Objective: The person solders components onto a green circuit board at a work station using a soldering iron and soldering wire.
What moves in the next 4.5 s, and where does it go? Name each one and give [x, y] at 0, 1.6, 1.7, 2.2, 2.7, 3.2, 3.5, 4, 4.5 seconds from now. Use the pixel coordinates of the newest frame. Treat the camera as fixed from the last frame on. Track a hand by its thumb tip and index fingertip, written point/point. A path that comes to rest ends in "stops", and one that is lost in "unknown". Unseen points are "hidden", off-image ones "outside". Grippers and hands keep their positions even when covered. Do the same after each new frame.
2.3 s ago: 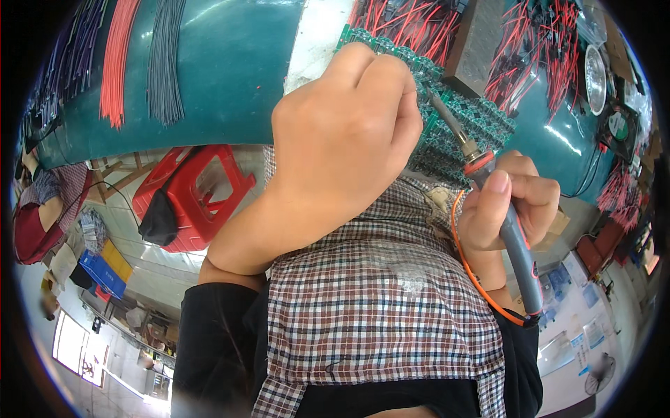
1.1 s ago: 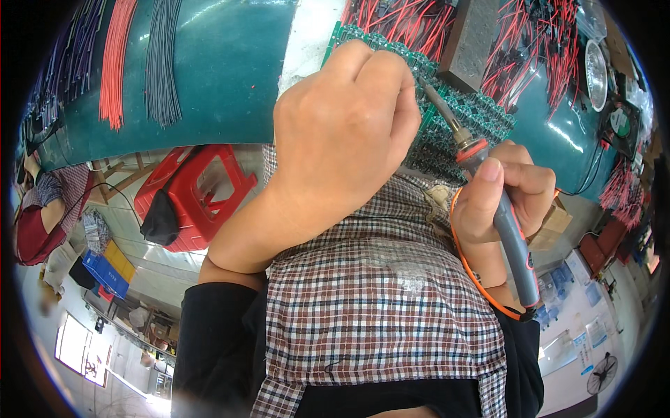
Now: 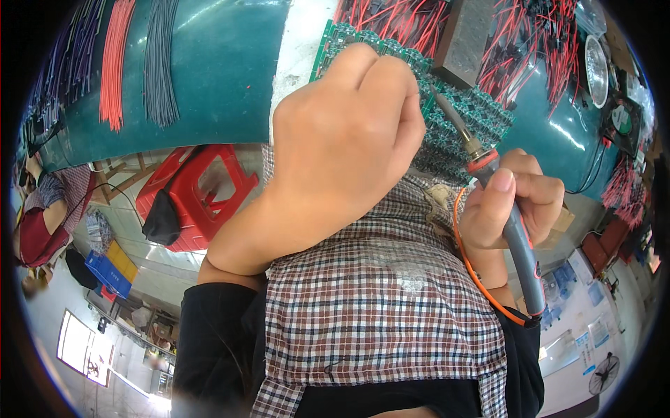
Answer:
grey and orange soldering iron: [497, 191] [497, 188] [501, 200] [481, 199] [482, 200] [480, 197] [484, 202] [471, 196] [475, 193]
thin solder wire: hidden [429, 88] [425, 92] [411, 107] [411, 108] [410, 105] [404, 104] [393, 102] [403, 101]
left hand: [402, 97]/[403, 93] [413, 97]/[410, 95] [402, 104]/[408, 100] [391, 115]/[393, 113] [399, 112]/[401, 107] [393, 112]/[398, 109] [391, 114]/[396, 110] [375, 110]/[378, 104] [386, 108]/[387, 101]
right hand: [498, 171]/[512, 184] [490, 167]/[511, 178] [500, 184]/[515, 194] [467, 178]/[492, 191] [469, 180]/[493, 191] [468, 177]/[493, 185] [480, 185]/[498, 195] [456, 175]/[483, 186] [458, 172]/[488, 181]

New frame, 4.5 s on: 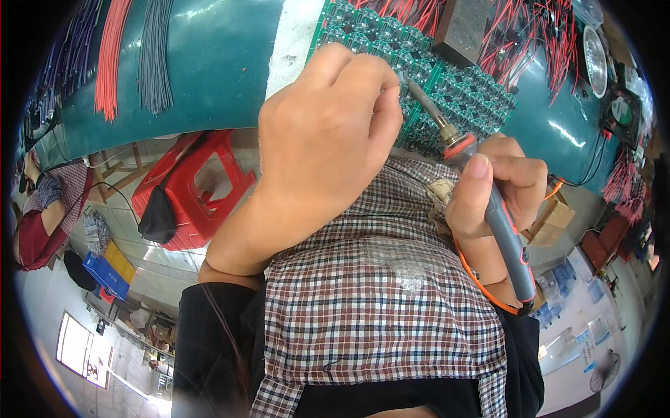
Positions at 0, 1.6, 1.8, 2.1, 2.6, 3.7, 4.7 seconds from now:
grey and orange soldering iron: [478, 178] [471, 171] [472, 171] [473, 170] [473, 171] [481, 174] [459, 162]
thin solder wire: [401, 84] [377, 76] [379, 75] [380, 75] [381, 76] [373, 77] [362, 67]
left hand: [384, 91]/[385, 83] [361, 83]/[362, 79] unknown
right hand: [460, 156]/[492, 165] [447, 148]/[482, 157] [449, 148]/[484, 156] [448, 148]/[484, 154] [449, 149]/[485, 155] [473, 153]/[494, 165] [429, 141]/[470, 145]

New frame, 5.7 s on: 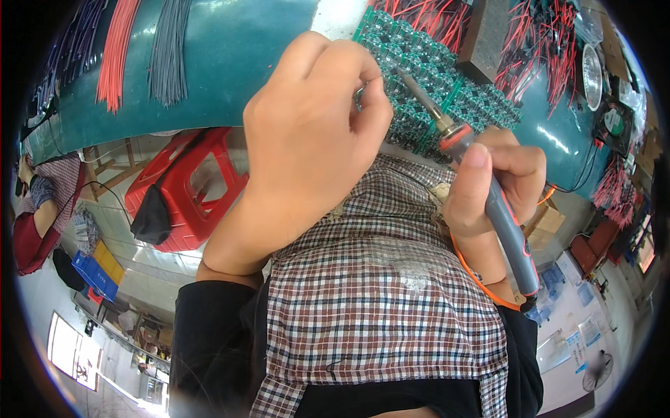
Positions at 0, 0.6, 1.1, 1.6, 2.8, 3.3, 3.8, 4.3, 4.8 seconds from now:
grey and orange soldering iron: [477, 169] [462, 164] [462, 161] [469, 164] [455, 180] [457, 183] [458, 176] [469, 192] [465, 184]
thin solder wire: [383, 75] [362, 67] [367, 66] [369, 67] [357, 89] [363, 88] [368, 86] [372, 96] [381, 96]
left hand: [367, 83]/[366, 78] [351, 79]/[343, 76] [354, 75]/[348, 70] [351, 77]/[350, 69] [341, 97]/[339, 92] [348, 97]/[345, 92] [349, 94]/[349, 88] [352, 102]/[351, 99] [363, 103]/[362, 101]
right hand: [456, 149]/[490, 158] [431, 141]/[471, 148] [434, 138]/[471, 145] [442, 142]/[480, 149] [429, 158]/[466, 165] [431, 160]/[468, 167] [432, 157]/[470, 163] [461, 173]/[481, 182] [445, 164]/[477, 170]

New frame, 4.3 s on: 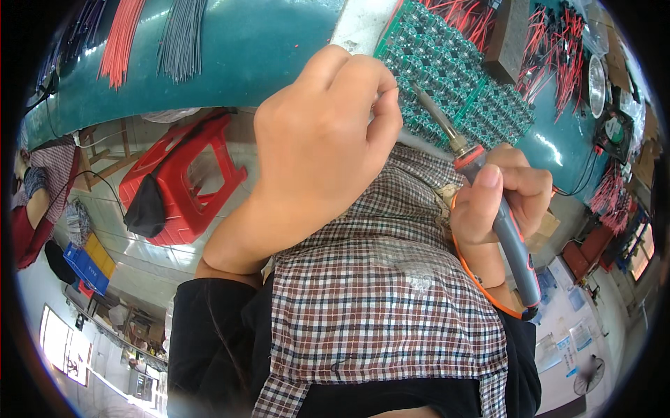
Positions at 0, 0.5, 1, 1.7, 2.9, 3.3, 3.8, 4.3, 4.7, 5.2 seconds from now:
grey and orange soldering iron: [489, 187] [484, 180] [487, 181] [495, 193] [499, 187] [504, 197] [498, 193] [496, 195] [497, 191] [502, 202]
thin solder wire: [398, 87] [406, 88] [408, 87] [417, 98] [427, 96] [429, 100] [432, 104] [432, 103] [432, 102] [439, 107]
left hand: [377, 92]/[377, 88] [386, 94]/[387, 91] [391, 94]/[390, 92] [397, 100]/[396, 99] [409, 100]/[409, 98] [407, 104]/[409, 102] [412, 108]/[414, 107] [414, 107]/[417, 106] [414, 106]/[415, 106] [420, 110]/[421, 109]
right hand: [483, 169]/[499, 178] [466, 159]/[496, 167] [473, 160]/[499, 172] [494, 175]/[506, 188] [499, 166]/[506, 181] [504, 178]/[511, 191] [489, 172]/[508, 185] [488, 174]/[508, 185] [499, 172]/[505, 187] [497, 181]/[514, 193]

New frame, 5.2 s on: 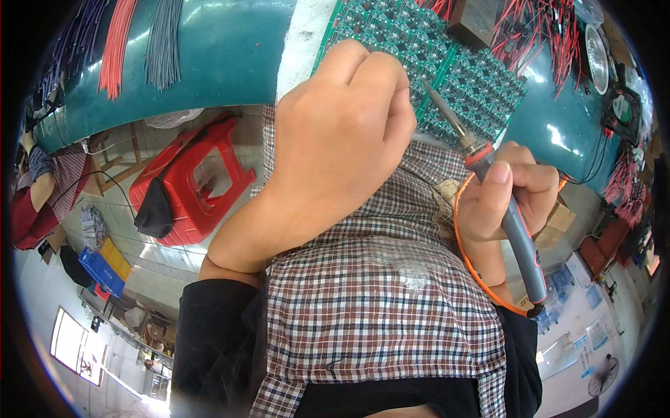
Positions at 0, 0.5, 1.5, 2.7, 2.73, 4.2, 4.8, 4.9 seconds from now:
grey and orange soldering iron: [496, 185] [495, 181] [495, 180] [476, 190] [476, 190] hidden [467, 207] [465, 206]
thin solder wire: [416, 86] [423, 90] [423, 88] [402, 106] [403, 106] [414, 103] [391, 121] [392, 121]
left hand: [396, 91]/[395, 89] [407, 97]/[405, 94] [410, 97]/[400, 95] [383, 111]/[383, 110] [383, 111]/[384, 109] [395, 107]/[396, 104] [377, 126]/[376, 127] [378, 126]/[378, 125]
right hand: [489, 160]/[510, 175] [488, 157]/[510, 172] [484, 157]/[509, 170] [466, 169]/[488, 182] [465, 170]/[488, 182] unknown

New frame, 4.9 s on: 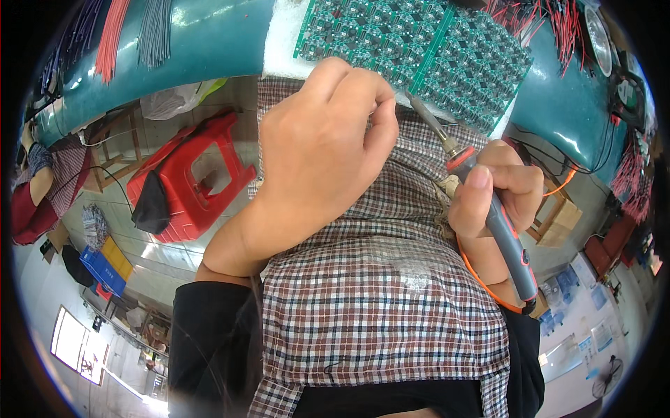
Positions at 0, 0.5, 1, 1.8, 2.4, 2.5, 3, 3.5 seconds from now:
thin solder wire: [397, 96] [399, 100] [406, 94] [378, 89] [383, 88] stops
left hand: [382, 102]/[381, 99] [387, 110]/[383, 106] [391, 106]/[387, 103] [369, 102]/[363, 97] [375, 100]/[370, 98] [375, 97]/[371, 96] stops
right hand: [466, 166]/[492, 177] [467, 171]/[493, 179] [470, 165]/[494, 177] [450, 165]/[481, 172] [447, 161]/[478, 170] [448, 162]/[479, 171] [458, 160]/[487, 172] [469, 162]/[494, 172]

